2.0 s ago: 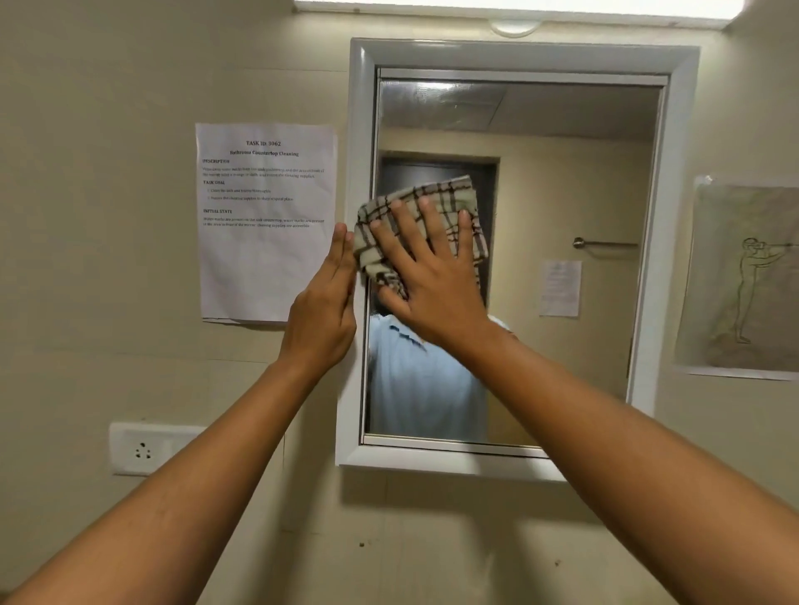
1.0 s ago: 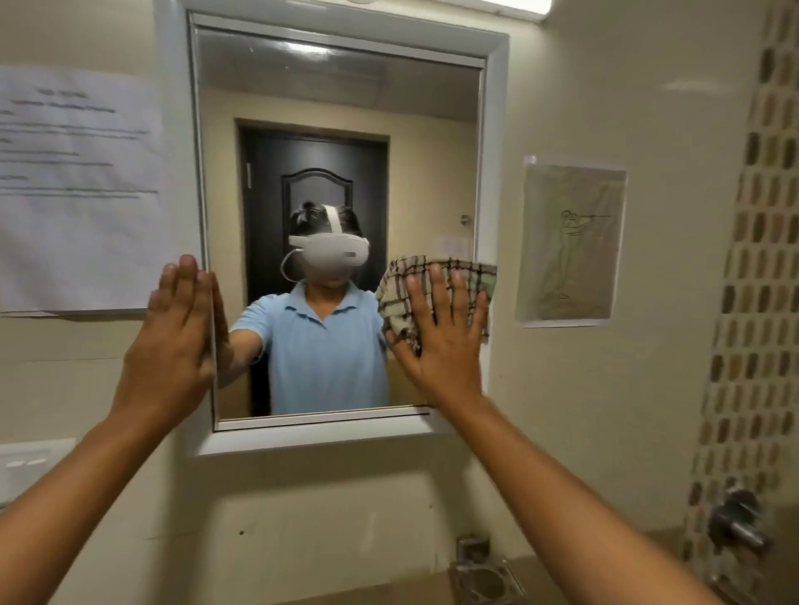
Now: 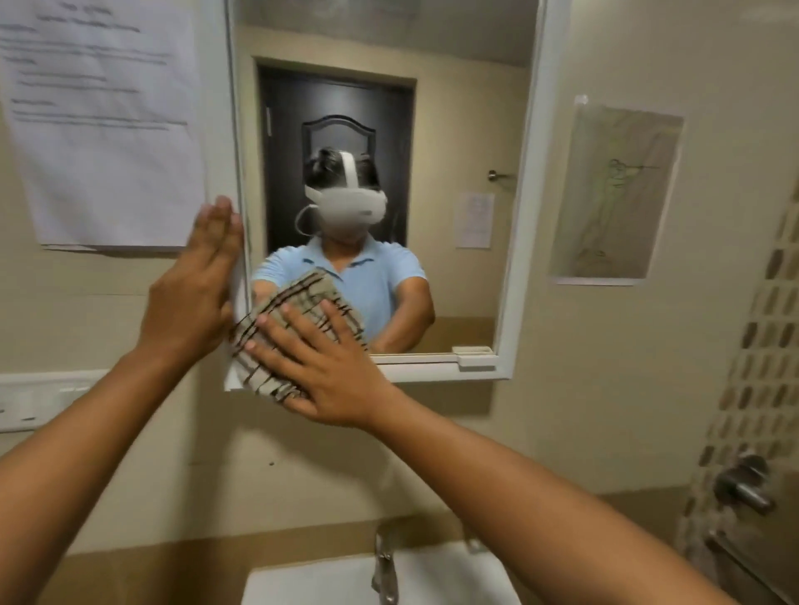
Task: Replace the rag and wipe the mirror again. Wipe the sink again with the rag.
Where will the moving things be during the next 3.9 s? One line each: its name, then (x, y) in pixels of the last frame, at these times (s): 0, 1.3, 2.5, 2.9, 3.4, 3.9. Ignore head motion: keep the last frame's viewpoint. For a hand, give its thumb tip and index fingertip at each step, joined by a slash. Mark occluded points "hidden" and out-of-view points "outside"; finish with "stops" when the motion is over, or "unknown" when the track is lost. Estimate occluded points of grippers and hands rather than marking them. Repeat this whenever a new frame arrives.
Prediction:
checkered rag: (297, 334) (341, 377) outside outside (455, 576) (430, 574)
left hand: (220, 288)/(234, 213) (237, 285)/(232, 213) outside (441, 595)/(444, 597) (434, 581)/(436, 572) (393, 601)/outside
right hand: (285, 385)/(263, 336) (337, 430)/(318, 383) outside (475, 598)/(482, 577) outside/(436, 567) outside/(402, 568)

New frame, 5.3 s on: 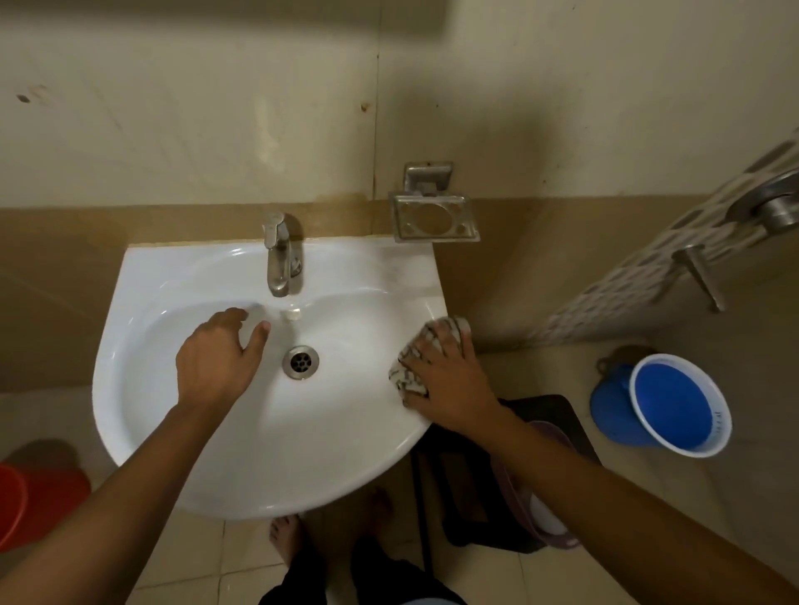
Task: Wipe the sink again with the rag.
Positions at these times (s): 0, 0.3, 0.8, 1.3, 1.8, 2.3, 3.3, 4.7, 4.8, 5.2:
checkered rag: (428, 354) (424, 356) (232, 486) (290, 505) (139, 448) (150, 365) (370, 337) (367, 341) (372, 333) (314, 316)
left hand: (263, 322)/(241, 314) (188, 381)/(163, 365) (130, 413)/(114, 377) (123, 412)/(108, 372) (77, 399)/(101, 367) (106, 360)/(91, 329) (163, 414)/(131, 369) (154, 421)/(135, 370) stops
right hand: (405, 396)/(408, 362) (384, 394)/(398, 360) (154, 512)/(216, 468) (254, 522)/(285, 461) (102, 482)/(148, 414) (106, 388)/(165, 340) (378, 360)/(356, 328) (364, 373)/(366, 339) (380, 352)/(378, 328) (304, 317)/(335, 316)

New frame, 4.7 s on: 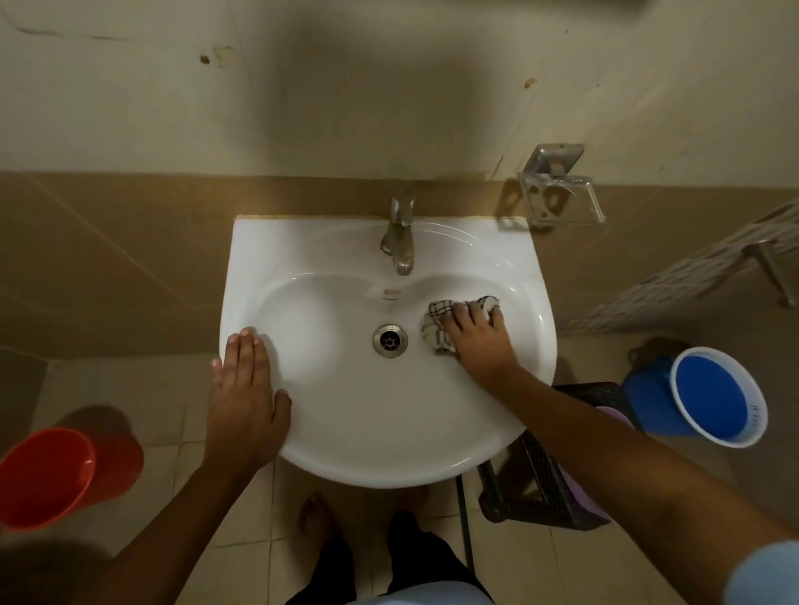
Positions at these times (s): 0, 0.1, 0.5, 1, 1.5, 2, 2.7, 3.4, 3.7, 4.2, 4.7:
checkered rag: (456, 322) (464, 313) (415, 295) (291, 306) (337, 372) (338, 346) (262, 238) (297, 249) (340, 247) (377, 283) (443, 251)
left hand: (281, 390)/(256, 341) (280, 391)/(256, 341) (282, 390)/(258, 341) (272, 394)/(257, 343) (308, 338)/(303, 341) (328, 328)/(342, 315) (265, 222)/(248, 219) (334, 276)/(305, 224) (371, 271)/(350, 227) (404, 310)/(385, 262) (466, 271)/(446, 227)
right hand: (453, 353)/(455, 320) (472, 333)/(471, 309) (408, 295)/(433, 296) (286, 306)/(324, 293) (326, 361)/(325, 345) (366, 334)/(366, 315) (359, 318)/(350, 314) (400, 412)/(405, 390) (435, 418)/(430, 406) (441, 420)/(445, 412) (443, 420)/(447, 408)

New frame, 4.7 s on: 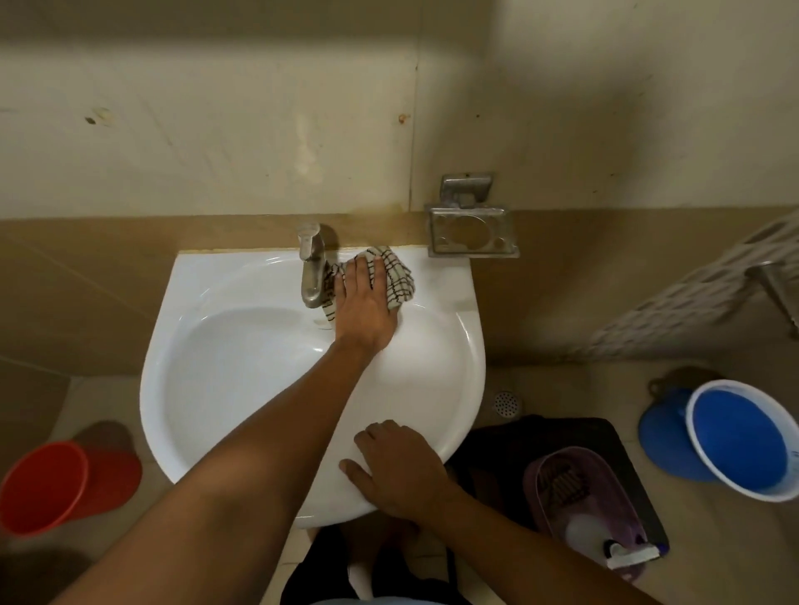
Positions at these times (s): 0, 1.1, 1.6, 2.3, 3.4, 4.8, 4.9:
checkered rag: (372, 281) (261, 314) (178, 448) (291, 500) (530, 467) (583, 481) (579, 481)
left hand: (396, 301)/(375, 257) (252, 352)/(276, 307) (183, 498)/(201, 434) (256, 480)/(300, 488) (556, 423)/(558, 436) (567, 468)/(574, 469) (567, 472)/(574, 472)
right hand: (341, 458)/(361, 444) (342, 457)/(368, 450) (338, 450)/(362, 426) (341, 481)/(344, 472) (532, 520)/(534, 470) (587, 494)/(597, 496) (583, 494)/(590, 497)

